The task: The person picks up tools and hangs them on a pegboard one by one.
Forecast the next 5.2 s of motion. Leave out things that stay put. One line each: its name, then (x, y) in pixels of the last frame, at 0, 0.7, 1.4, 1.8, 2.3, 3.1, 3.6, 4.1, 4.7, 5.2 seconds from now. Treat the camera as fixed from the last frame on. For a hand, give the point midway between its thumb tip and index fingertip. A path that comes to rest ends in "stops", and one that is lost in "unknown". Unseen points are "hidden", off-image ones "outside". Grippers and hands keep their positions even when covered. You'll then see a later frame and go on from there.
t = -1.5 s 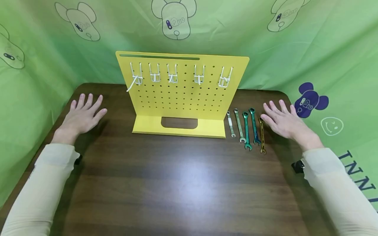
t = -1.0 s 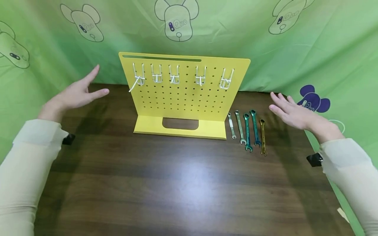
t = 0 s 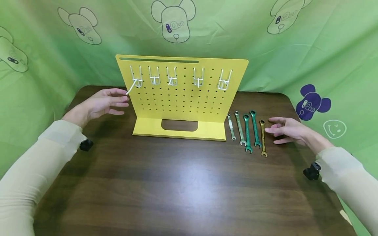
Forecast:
gold wrench: (263, 138) (263, 138) (266, 139) (266, 139) (268, 139) (272, 138) (256, 121) (238, 104) (227, 107) (223, 104)
left hand: (138, 96) (140, 90) (140, 89) (140, 89) stops
right hand: (278, 124) (275, 126) (275, 129) (274, 130) (274, 131) (276, 129) (262, 111) (246, 97) (235, 98) (233, 99)

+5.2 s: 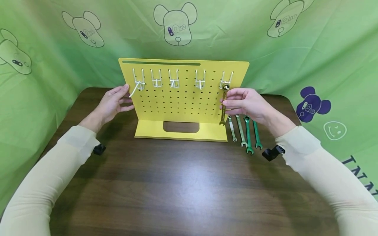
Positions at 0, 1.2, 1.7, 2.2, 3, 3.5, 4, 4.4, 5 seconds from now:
gold wrench: (224, 106) (220, 100) stops
right hand: (234, 101) (229, 99) (232, 102) (238, 105) (262, 111) (266, 122) (264, 124) (263, 124) (267, 125)

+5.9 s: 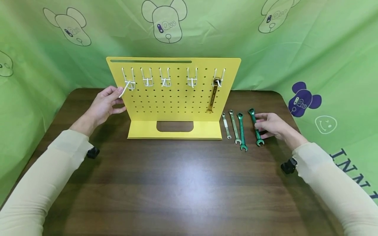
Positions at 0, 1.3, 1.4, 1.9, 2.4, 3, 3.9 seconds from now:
green wrench: (256, 127) (239, 107) (238, 105) (219, 102) (208, 109) (203, 111) (191, 102)
right hand: (265, 121) (247, 104) (245, 102) (227, 100) (216, 107) (210, 109) (201, 110)

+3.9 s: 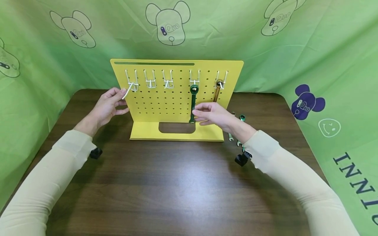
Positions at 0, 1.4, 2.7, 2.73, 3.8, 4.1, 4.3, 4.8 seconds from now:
green wrench: (243, 121) (243, 121) (243, 121) (243, 121) (245, 135) (248, 134) (250, 133) (252, 130)
right hand: (203, 111) (215, 113) (256, 123) (255, 124) (252, 129) (253, 130) (256, 129) (257, 127)

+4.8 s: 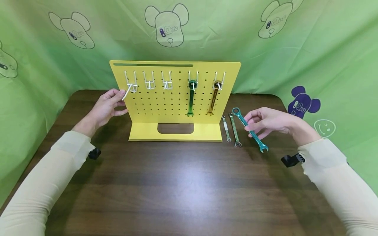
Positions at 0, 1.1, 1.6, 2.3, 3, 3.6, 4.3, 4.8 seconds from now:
green wrench: (250, 130) (184, 117) (174, 109) (168, 104) (169, 101) stops
right hand: (255, 128) (191, 116) (181, 109) (176, 106) (177, 103) (186, 112) (245, 118) (242, 126)

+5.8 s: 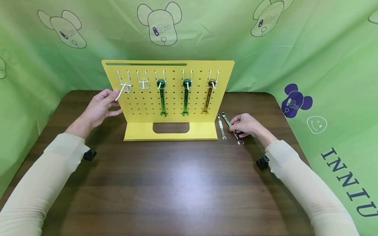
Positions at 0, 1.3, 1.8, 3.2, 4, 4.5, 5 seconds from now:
larger silver wrench: (232, 129) (200, 126) (161, 117) (146, 106) (146, 101) (146, 98) (146, 98)
right hand: (240, 127) (208, 126) (169, 117) (157, 115) (158, 115) (168, 119) (203, 115)

